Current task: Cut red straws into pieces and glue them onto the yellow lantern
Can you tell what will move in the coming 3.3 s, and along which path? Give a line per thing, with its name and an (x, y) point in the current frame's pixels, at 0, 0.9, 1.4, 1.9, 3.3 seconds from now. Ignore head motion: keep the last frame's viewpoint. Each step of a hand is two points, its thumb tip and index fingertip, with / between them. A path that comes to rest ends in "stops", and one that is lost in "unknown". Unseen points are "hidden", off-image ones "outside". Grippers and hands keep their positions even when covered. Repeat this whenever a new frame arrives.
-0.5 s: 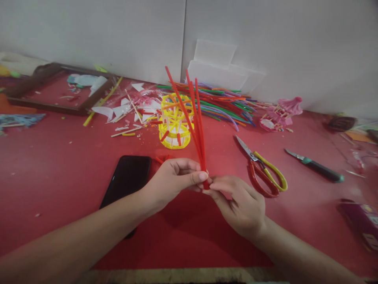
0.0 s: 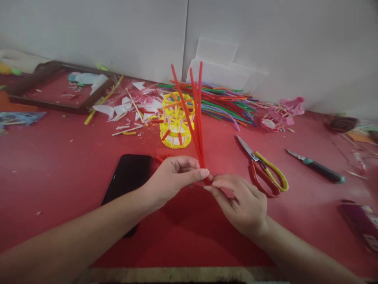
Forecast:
bunch of red straws: (196, 126) (193, 125) (200, 123) (195, 120) (186, 117)
left hand: (211, 172)/(202, 177) (213, 178)/(217, 174) (212, 175)/(208, 180) (205, 165)/(199, 166) (194, 155)/(194, 155)
right hand: (210, 187)/(209, 191) (214, 188)/(213, 202) (206, 194)/(200, 197) (203, 185)/(209, 185) (192, 173)/(187, 177)

